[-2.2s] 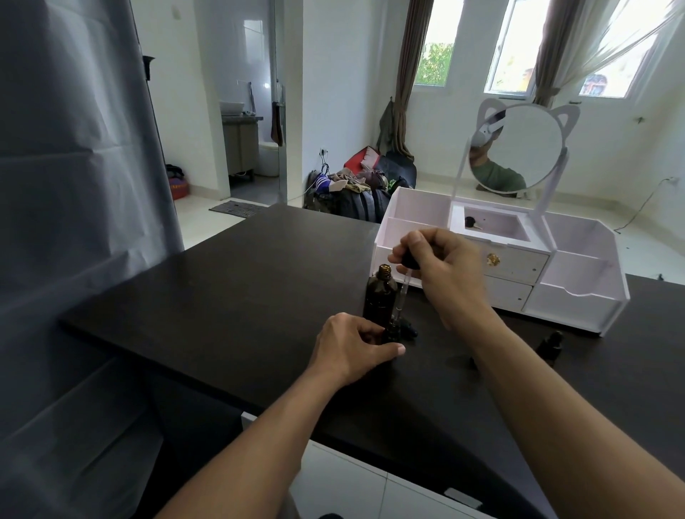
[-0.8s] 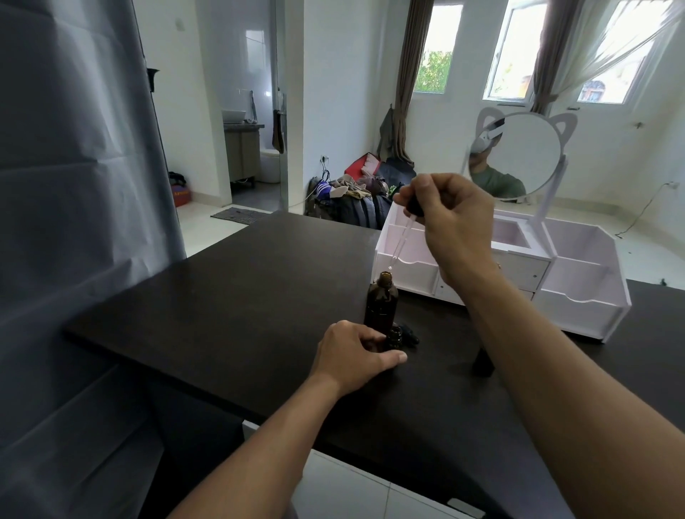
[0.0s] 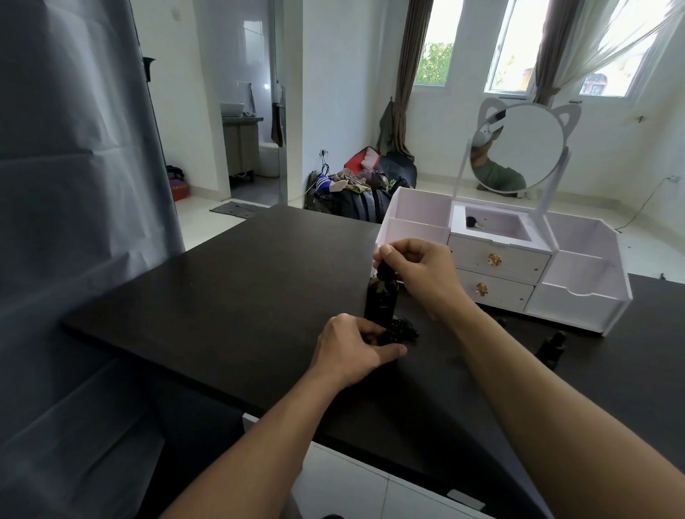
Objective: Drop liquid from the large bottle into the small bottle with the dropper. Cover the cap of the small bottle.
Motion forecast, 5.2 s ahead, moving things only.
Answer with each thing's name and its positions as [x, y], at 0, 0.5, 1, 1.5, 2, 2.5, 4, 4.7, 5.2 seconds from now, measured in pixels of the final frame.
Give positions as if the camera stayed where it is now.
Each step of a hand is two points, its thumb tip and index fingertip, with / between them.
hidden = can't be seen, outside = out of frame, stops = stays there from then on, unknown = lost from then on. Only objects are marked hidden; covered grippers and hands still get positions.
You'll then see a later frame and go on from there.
small black dropper cap: [407, 332] [407, 332] [415, 319] [431, 297] [401, 305] [394, 320] stops
right hand: [382, 248]/[376, 254] [406, 299]/[406, 289] [414, 321]/[415, 308] [435, 294]/[423, 287] [409, 306]/[386, 299] [406, 319]/[380, 315] [394, 326]/[383, 309] [390, 329]/[389, 318] [388, 327]/[391, 316]

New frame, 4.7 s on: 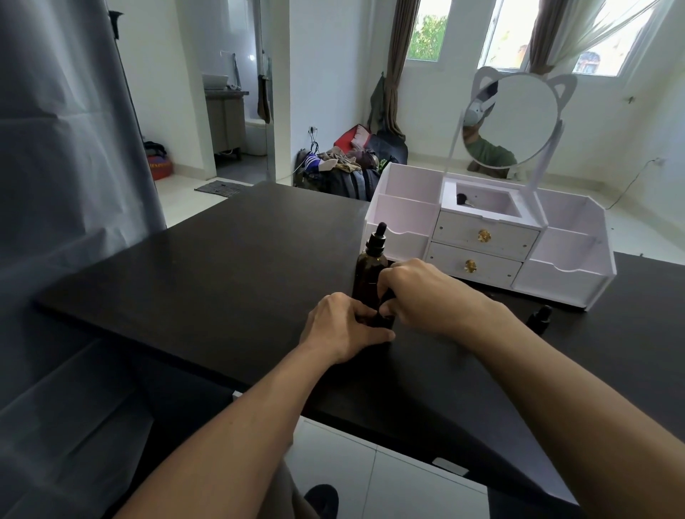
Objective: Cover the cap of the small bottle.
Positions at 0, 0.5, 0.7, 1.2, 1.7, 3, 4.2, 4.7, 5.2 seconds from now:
small amber bottle: [381, 320] [381, 321] [383, 319] [383, 319] [402, 312] [419, 304] stops
small black dropper cap: [385, 299] [387, 298] [390, 298] [390, 298] [407, 291] [423, 282] stops
small amber bottle: [481, 326] [481, 326] [481, 326] [481, 326] [481, 326] [500, 328] [403, 324] [396, 322] [402, 325]
small black dropper cap: [488, 304] [488, 304] [488, 304] [488, 304] [488, 304] [490, 306] [399, 303] [394, 300] [400, 302]
left hand: [393, 332]/[373, 313] [393, 331]/[377, 314] [394, 331]/[380, 318] [392, 331]/[380, 316] [412, 318]/[393, 318] [494, 330]/[461, 310] [403, 327]/[387, 318] [396, 330]/[383, 322] [397, 331]/[381, 321]
right hand: [379, 305]/[378, 295] [377, 304]/[380, 292] [382, 311]/[391, 279] [412, 372]/[406, 326] [456, 405]/[434, 348] [495, 389]/[538, 351] [418, 353]/[439, 306] [402, 303]/[398, 280] [385, 304]/[386, 300]

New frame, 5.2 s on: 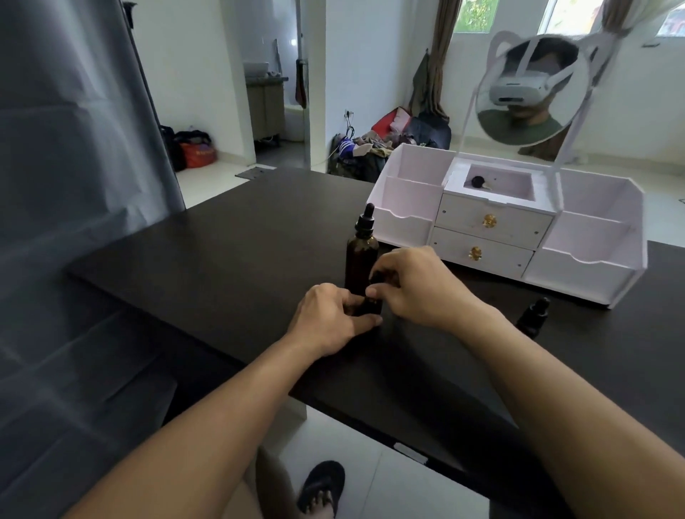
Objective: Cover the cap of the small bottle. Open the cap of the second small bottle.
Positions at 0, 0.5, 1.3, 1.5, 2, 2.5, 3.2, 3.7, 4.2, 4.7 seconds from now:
small black dropper cap: [375, 285] [380, 291] [375, 285] [377, 282] [377, 281] [397, 255] [442, 293] [433, 302] [429, 303] [426, 305]
right hand: [367, 287]/[370, 283] [366, 290]/[369, 266] [378, 290]/[373, 247] [368, 289]/[375, 244] [367, 292]/[375, 241] [397, 265]/[394, 223] [435, 294]/[441, 283] [423, 304]/[426, 293] [433, 301]/[434, 279] [358, 205]/[366, 203]

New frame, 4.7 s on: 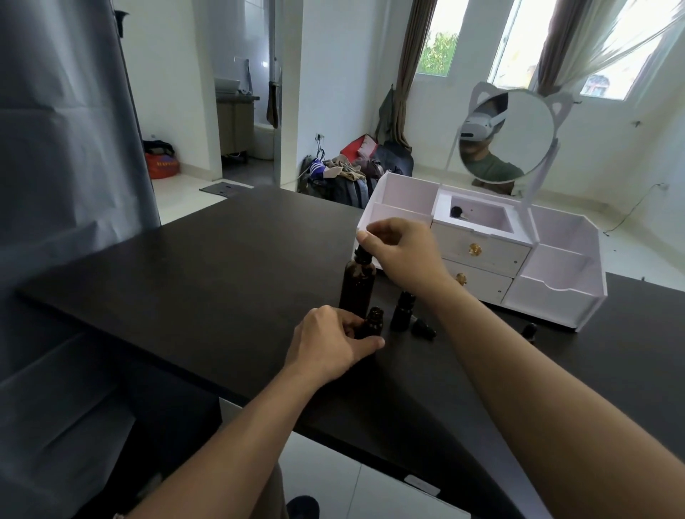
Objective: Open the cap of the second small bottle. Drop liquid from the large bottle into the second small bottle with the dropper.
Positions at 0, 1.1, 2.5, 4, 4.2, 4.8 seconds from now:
large glass dropper with black cap: [364, 253] [365, 237] [392, 256] [364, 250] stops
right hand: [358, 230]/[364, 228] [358, 216]/[358, 219] [386, 229]/[385, 240] [363, 227]/[352, 236] [365, 230]/[354, 238] [363, 230]/[352, 246]

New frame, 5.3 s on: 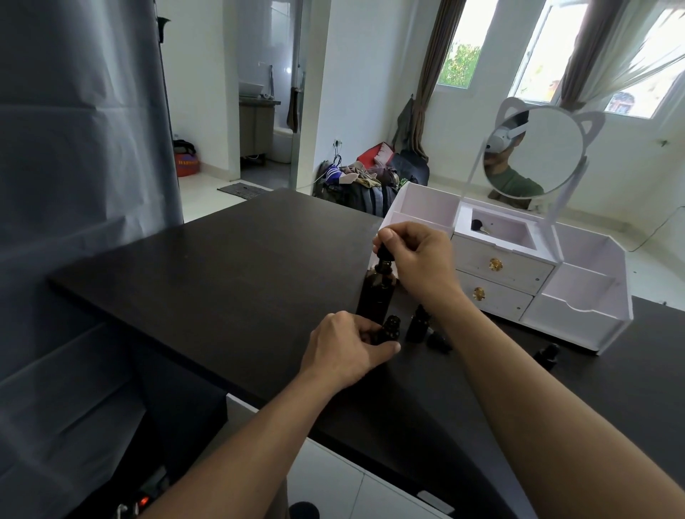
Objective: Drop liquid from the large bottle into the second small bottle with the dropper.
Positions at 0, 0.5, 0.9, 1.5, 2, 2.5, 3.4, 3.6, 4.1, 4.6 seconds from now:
large glass dropper with black cap: [385, 254] [431, 196] [420, 248] [410, 270] [412, 263] [418, 202] [388, 252] [386, 253] stops
right hand: [383, 231]/[375, 239] [438, 160]/[432, 166] [419, 216]/[416, 222] [406, 242]/[406, 253] [408, 233]/[406, 242] [417, 168]/[416, 173] [393, 229]/[380, 237] [389, 230]/[376, 239] [380, 233]/[369, 248] [379, 233]/[374, 242]

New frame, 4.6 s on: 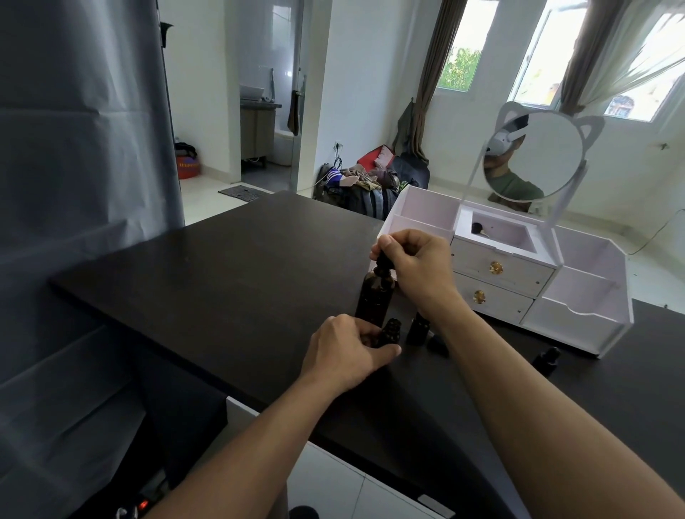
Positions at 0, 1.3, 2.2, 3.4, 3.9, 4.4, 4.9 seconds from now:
large glass dropper with black cap: [384, 261] [421, 248] [413, 270] [400, 231] [385, 264] stops
right hand: [380, 237]/[374, 246] [420, 217]/[414, 224] [411, 240]/[406, 251] [403, 202]/[391, 210] [389, 235]/[376, 242] [382, 239]/[369, 253] [384, 241]/[369, 251]

